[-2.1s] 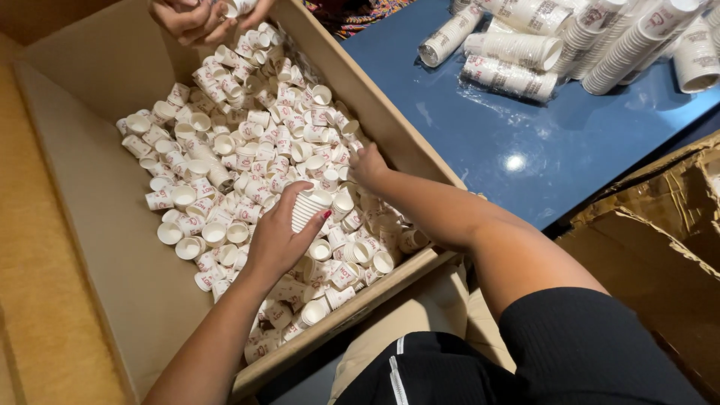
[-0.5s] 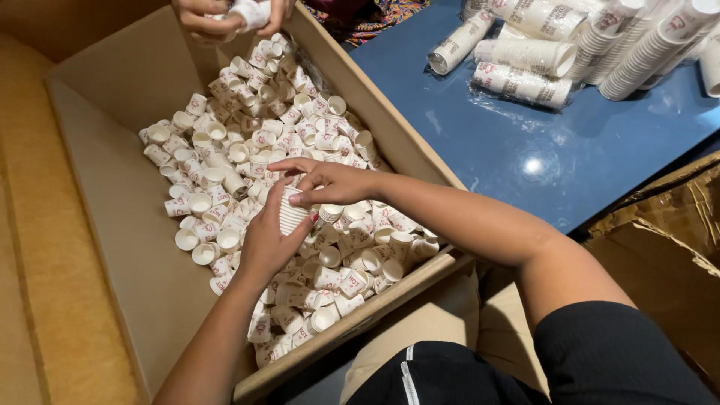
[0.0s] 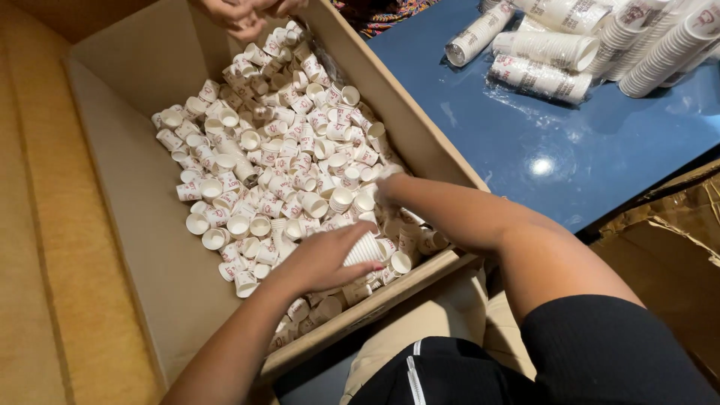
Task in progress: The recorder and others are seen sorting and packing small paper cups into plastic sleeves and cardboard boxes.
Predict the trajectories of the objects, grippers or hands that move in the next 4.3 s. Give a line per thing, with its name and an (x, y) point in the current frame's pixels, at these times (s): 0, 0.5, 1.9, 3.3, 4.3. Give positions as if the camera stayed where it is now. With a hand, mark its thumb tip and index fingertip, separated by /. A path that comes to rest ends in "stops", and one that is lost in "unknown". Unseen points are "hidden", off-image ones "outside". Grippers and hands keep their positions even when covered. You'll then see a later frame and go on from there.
stack of white paper cups: (362, 249) (370, 247) (326, 203) (321, 195) (321, 193)
left hand: (376, 259)/(369, 223) (380, 262)/(378, 225) (346, 215)/(326, 177) (341, 205)/(299, 153) (345, 202)/(309, 153)
right hand: (372, 192)/(356, 168) (393, 188)/(385, 175) (366, 150)/(356, 141) (324, 175)/(308, 153) (322, 159)/(309, 141)

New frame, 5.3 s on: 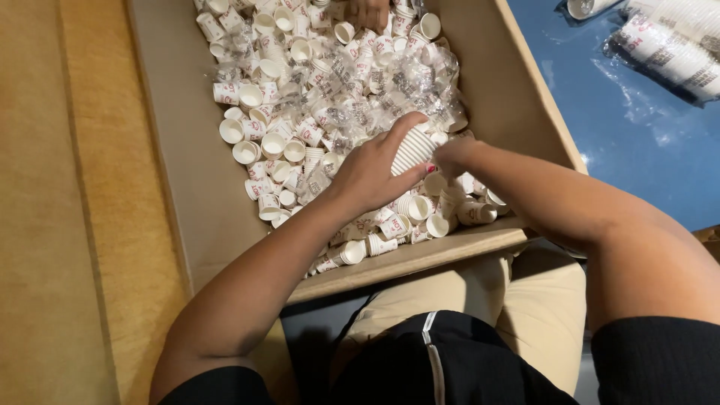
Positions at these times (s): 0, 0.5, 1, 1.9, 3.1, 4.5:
left hand: (426, 169)/(420, 113) (420, 173)/(414, 118) (423, 161)/(408, 104) (417, 180)/(416, 131) (413, 166)/(404, 118) (423, 174)/(420, 117)
right hand: (443, 168)/(439, 152) (426, 118)/(431, 66) (418, 94)/(403, 76) (440, 153)/(431, 119) (427, 144)/(434, 135) (435, 170)/(424, 155)

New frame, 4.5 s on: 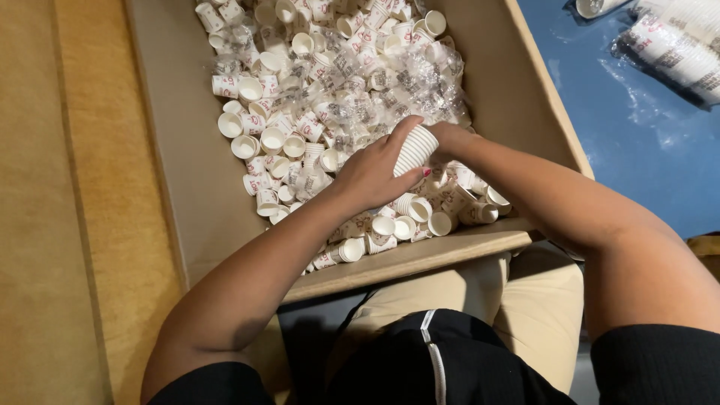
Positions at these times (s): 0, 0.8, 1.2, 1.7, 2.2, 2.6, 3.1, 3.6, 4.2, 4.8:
stack of white paper cups: (412, 153) (412, 151) (398, 146) (402, 143) (416, 152) (394, 144) (427, 171) (414, 161) (400, 151) (434, 177)
left hand: (419, 173)/(415, 114) (420, 171)/(419, 104) (406, 169)/(403, 101) (412, 166)/(397, 99) (422, 177)/(424, 111) (404, 163)/(393, 95) (427, 196)/(435, 125) (421, 184)/(426, 117) (413, 167)/(399, 92) (443, 202)/(443, 126)
right hand: (435, 167)/(423, 152) (420, 145)/(413, 126) (425, 79)/(425, 48) (413, 91)/(390, 75) (446, 187)/(433, 160) (404, 95)/(397, 69) (430, 121)/(429, 95) (435, 165)/(434, 130) (414, 90)/(401, 71) (419, 150)/(417, 139)

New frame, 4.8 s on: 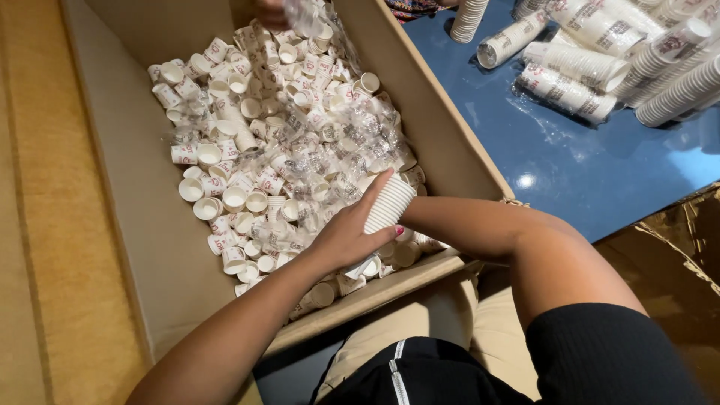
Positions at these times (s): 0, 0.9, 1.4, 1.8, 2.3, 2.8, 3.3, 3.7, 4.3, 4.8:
stack of white paper cups: (384, 211) (349, 199) (341, 202) (372, 208) (352, 206) (335, 189) (330, 186) (351, 199) (351, 199) (375, 206)
left hand: (395, 233)/(384, 167) (363, 218)/(355, 160) (357, 219)/(336, 153) (381, 231)/(374, 166) (362, 224)/(355, 165) (348, 210)/(330, 152) (347, 196)/(317, 133) (366, 219)/(349, 156) (362, 220)/(345, 154) (380, 194)/(375, 156)
right hand: (371, 191)/(367, 182) (388, 182)/(375, 181) (349, 179)/(340, 177) (352, 165)/(359, 175) (372, 200)/(368, 185) (354, 144)/(369, 147) (359, 203)/(359, 191) (346, 207)/(335, 202) (367, 150)/(358, 153) (405, 218)/(390, 163)

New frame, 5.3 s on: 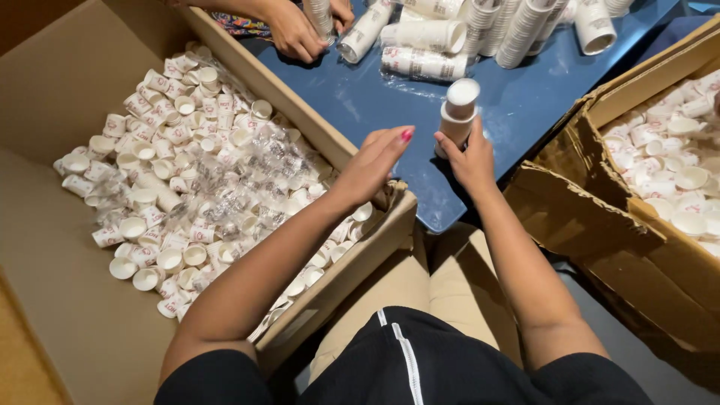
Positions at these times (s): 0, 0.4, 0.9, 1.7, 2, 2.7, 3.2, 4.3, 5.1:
stack of white paper cups: (457, 116) (446, 108) (438, 99) (438, 99) (438, 99) (438, 99) (438, 99) (434, 78) (427, 69)
clear plastic sleeve: hidden hidden (236, 229) (448, 163) (481, 162) (420, 125) (423, 11) (438, 61) (425, 64)
left hand: (400, 138)/(410, 130) (234, 250)/(206, 214) (260, 253)/(248, 218) (396, 213)/(397, 209) (421, 209)/(431, 206) (442, 78)/(456, 78) (429, 50)/(437, 42) (417, 82)/(412, 83) (415, 61)/(414, 53)
right hand: (436, 137)/(461, 111) (421, 138)/(449, 122) (418, 164)/(447, 135) (450, 216)/(407, 220) (495, 212)/(454, 189) (484, 79)/(480, 57) (472, 55)/(477, 40) (442, 97)/(443, 92) (452, 80)/(450, 75)

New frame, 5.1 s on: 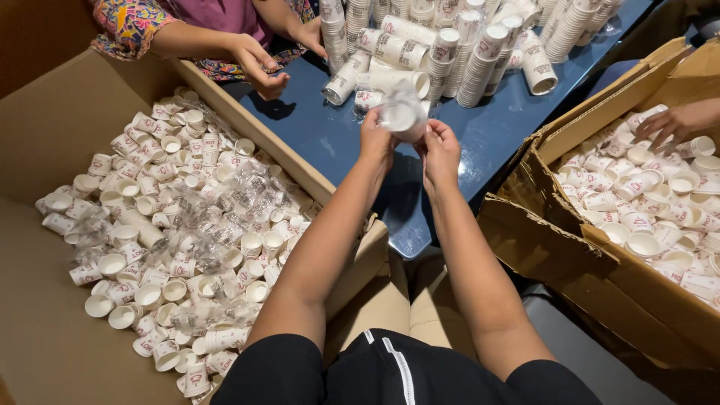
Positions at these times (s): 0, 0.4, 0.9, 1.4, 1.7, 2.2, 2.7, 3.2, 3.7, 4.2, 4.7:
stack of white paper cups: (405, 117) (416, 200) (403, 198) (444, 216) (448, 218) (468, 198) (426, 72) (397, 96) stops
clear plastic sleeve: (403, 113) (416, 204) (404, 197) (445, 218) (448, 220) (470, 203) (426, 72) (397, 96) stops
left hand: (394, 110)/(392, 103) (417, 137)/(422, 125) (432, 159)/(442, 138) (459, 180)/(445, 170) (465, 181)/(465, 163) (445, 151)/(453, 160) (358, 178)/(360, 169) (137, 358)/(93, 321) (245, 375)/(240, 362) (278, 335)/(273, 302) (245, 290)/(246, 279)
right hand: (429, 127)/(426, 122) (423, 155)/(414, 132) (438, 163)/(434, 159) (462, 158)/(446, 148) (467, 156)/(464, 152) (430, 189)/(470, 152) (421, 118)/(447, 97) (236, 260)/(235, 235) (269, 283)/(256, 263) (278, 259)/(289, 243) (245, 286)/(215, 265)

